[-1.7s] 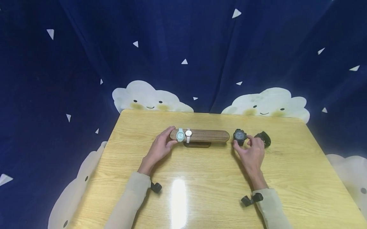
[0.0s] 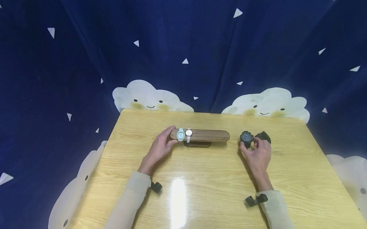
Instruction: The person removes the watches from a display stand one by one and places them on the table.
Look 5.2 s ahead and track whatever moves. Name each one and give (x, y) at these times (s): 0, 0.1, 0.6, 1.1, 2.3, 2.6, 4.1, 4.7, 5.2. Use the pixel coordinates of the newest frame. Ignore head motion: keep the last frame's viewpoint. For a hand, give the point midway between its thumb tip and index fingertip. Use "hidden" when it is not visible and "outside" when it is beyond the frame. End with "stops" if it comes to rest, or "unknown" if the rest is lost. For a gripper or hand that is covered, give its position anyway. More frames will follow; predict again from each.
right hand: (249, 141) (248, 141) (250, 141) (251, 142) (248, 141) (247, 141) (247, 142) (235, 142) (228, 140)

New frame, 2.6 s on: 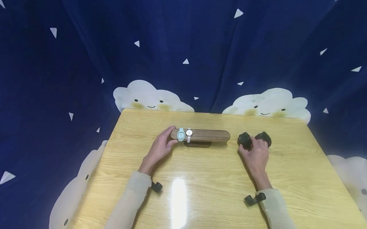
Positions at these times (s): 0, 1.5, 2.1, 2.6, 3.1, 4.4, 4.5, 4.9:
right hand: (247, 141) (248, 142) (236, 142) (228, 140) (225, 139) unknown

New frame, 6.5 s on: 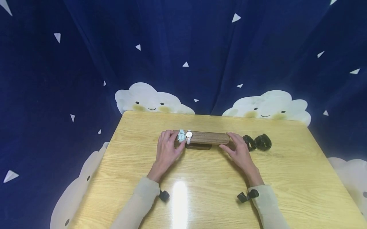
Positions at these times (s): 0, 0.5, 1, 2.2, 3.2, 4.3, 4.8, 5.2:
mint green watch: (181, 137) (181, 136) (181, 136) (178, 136) (176, 136) (175, 136) stops
left hand: (184, 137) (183, 137) (183, 137) (180, 136) (179, 136) (177, 136) stops

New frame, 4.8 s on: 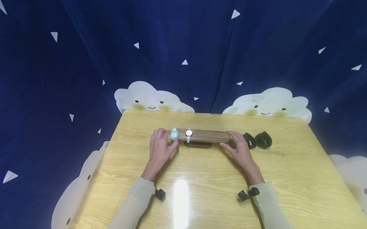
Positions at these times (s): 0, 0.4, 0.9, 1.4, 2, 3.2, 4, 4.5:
mint green watch: (174, 134) (173, 134) (173, 134) (171, 134) (169, 134) (164, 134) (161, 135) (159, 134)
left hand: (176, 135) (175, 135) (175, 135) (173, 135) (171, 135) (166, 134) (162, 134) (161, 135)

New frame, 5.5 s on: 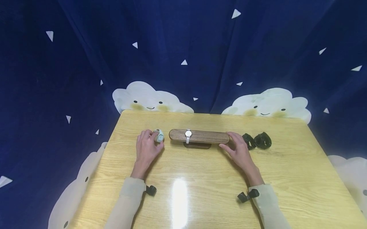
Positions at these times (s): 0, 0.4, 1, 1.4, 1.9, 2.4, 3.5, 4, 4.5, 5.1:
left hand: (161, 138) (160, 142) (157, 141) (161, 137) (167, 135) (172, 136) (183, 138) (186, 136) (189, 135) (190, 134)

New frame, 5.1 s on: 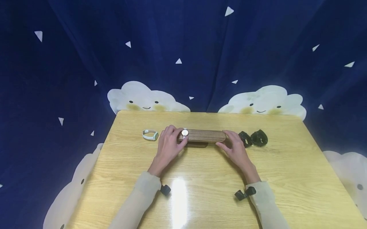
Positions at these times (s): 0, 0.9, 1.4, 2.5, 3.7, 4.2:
white round-faced watch: (185, 133) (183, 133) (181, 132) (175, 133) (168, 135) (167, 135)
left hand: (186, 133) (184, 133) (183, 133) (176, 134) (170, 136) (168, 135)

